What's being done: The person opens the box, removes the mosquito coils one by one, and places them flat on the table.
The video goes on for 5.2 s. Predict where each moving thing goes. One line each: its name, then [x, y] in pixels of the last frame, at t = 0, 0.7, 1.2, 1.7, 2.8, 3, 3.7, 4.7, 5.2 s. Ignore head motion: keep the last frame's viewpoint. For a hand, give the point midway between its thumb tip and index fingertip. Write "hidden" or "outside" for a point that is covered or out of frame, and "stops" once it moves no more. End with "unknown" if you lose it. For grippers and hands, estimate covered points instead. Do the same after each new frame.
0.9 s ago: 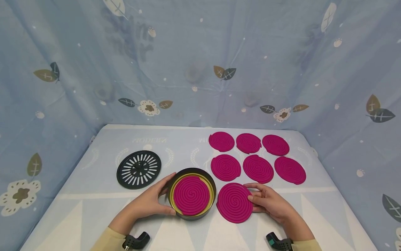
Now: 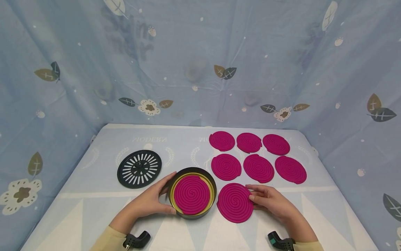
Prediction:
right hand: [247, 193] [250, 191] [250, 190] [249, 190] [251, 187] [249, 182] [219, 172] [188, 180] [183, 179]

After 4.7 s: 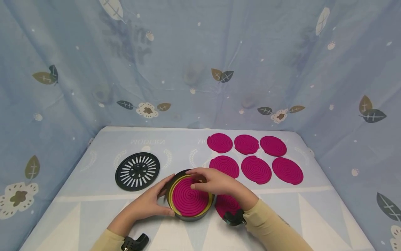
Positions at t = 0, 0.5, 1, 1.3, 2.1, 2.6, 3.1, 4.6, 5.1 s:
magenta spiral mosquito coil: [190, 197] [190, 196] [189, 196] [189, 197] [189, 196] [191, 196] [192, 196] [205, 187] [215, 185]
right hand: [187, 181] [182, 181] [183, 181] [184, 180] [187, 176] [191, 178] [193, 181] [213, 175] [225, 174]

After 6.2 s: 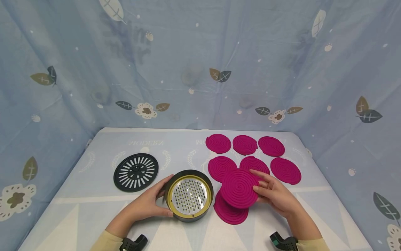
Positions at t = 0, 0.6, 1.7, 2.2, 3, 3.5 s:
magenta spiral mosquito coil: [239, 188] [253, 189] [272, 198] [271, 201] stops
right hand: [251, 180] [265, 181] [281, 190] [283, 193] [291, 193] unknown

